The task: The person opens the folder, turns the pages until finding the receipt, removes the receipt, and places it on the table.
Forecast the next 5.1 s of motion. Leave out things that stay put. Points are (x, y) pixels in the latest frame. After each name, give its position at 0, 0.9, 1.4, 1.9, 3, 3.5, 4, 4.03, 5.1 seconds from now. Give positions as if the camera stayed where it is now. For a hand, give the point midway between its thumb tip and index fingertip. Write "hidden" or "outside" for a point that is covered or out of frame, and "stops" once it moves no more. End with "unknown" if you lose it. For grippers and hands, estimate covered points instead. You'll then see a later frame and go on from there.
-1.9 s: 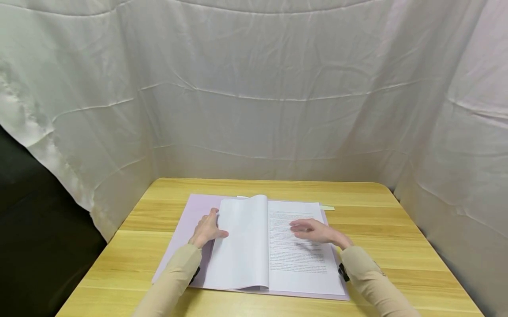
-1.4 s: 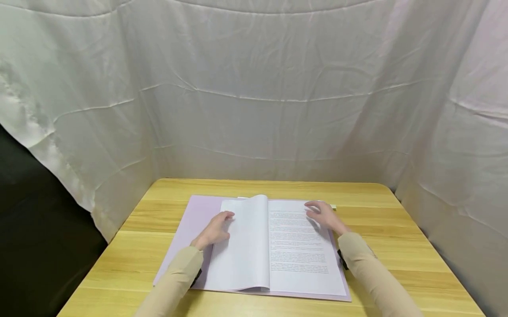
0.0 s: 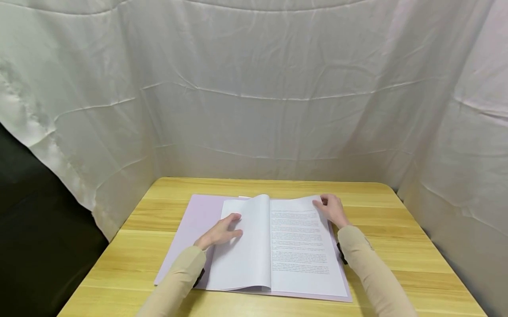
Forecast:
white printed page: (302, 243) (302, 241) (302, 239) (300, 238) (284, 238) (280, 238) (271, 234) (271, 234) (256, 233)
right hand: (316, 201) (314, 203) (314, 201) (313, 199) (303, 194) (297, 195) (295, 198) (294, 198) (303, 211)

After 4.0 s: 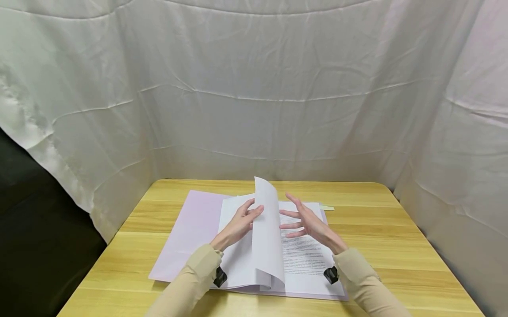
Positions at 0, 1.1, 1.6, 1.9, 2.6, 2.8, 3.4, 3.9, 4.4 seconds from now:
white printed page: (268, 233) (253, 234) (245, 238) (242, 240) stops
left hand: (261, 204) (240, 214) (231, 218) (228, 220) stops
right hand: (291, 198) (300, 211) (305, 211) (308, 210) (312, 207) (313, 207) (315, 200) (315, 205) (315, 200)

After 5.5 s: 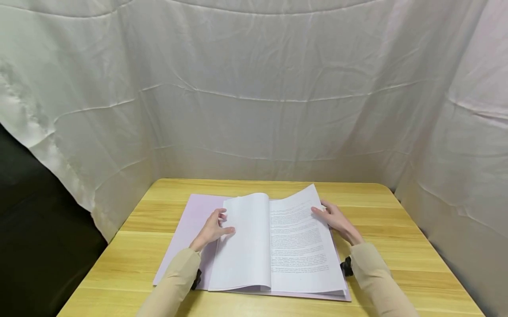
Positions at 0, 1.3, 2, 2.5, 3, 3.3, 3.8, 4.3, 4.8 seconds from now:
white printed page: (301, 240) (296, 238) (286, 237) (281, 239) (274, 235) (274, 235) (269, 234) (260, 232) (248, 237)
left hand: (231, 221) (246, 214) (259, 209) (266, 207) (267, 206) (265, 205) (259, 209) (246, 212) (231, 221)
right hand: (312, 206) (309, 199) (301, 199) (297, 199) (295, 200) (293, 200) (294, 202) (299, 206) (306, 210)

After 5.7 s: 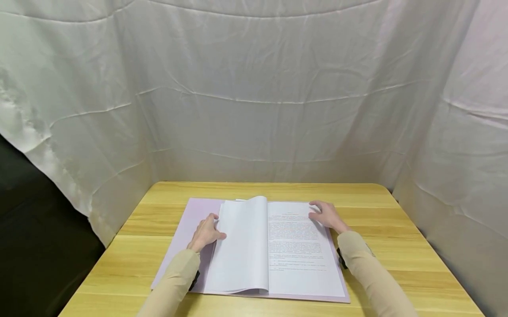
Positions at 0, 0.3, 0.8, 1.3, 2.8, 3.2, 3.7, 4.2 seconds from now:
white printed page: (300, 247) (300, 247) (300, 247) (299, 246) (299, 243) (297, 242) (294, 240) (286, 240)
left hand: (223, 227) (223, 227) (232, 230) (240, 233) (241, 226) (243, 223) (246, 220) (250, 217)
right hand: (311, 209) (312, 207) (311, 204) (314, 201) (313, 199) (315, 196) (310, 197) (300, 198)

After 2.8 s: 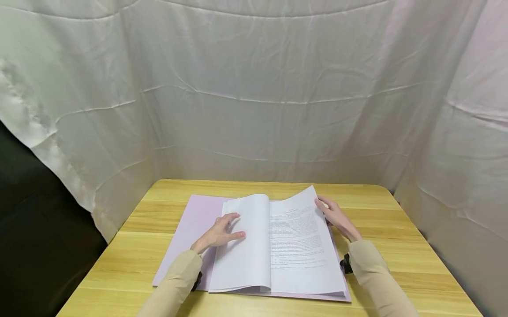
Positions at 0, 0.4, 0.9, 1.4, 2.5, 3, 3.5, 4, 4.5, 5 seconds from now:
white printed page: (302, 242) (300, 240) (296, 238) (289, 238) (274, 237) (267, 236) (253, 237) (244, 239) stops
left hand: (243, 225) (245, 221) (249, 219) (253, 216) (263, 206) (253, 212) (240, 217) (231, 223) (229, 226) (228, 226)
right hand: (315, 199) (318, 196) (312, 197) (303, 198) (293, 198) (294, 204) (306, 211) (308, 214) (304, 216) (302, 217)

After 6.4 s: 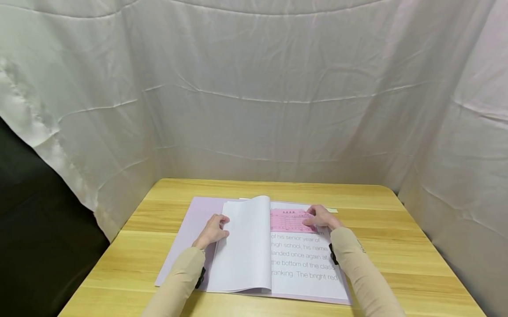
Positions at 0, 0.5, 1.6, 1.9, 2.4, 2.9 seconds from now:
pink receipt: (294, 221) (294, 221) (312, 217) (324, 217) (343, 221) hidden
left hand: (229, 228) (228, 227) (236, 222) stops
right hand: (306, 220) (309, 218) (330, 211) (342, 212) (363, 218) unknown

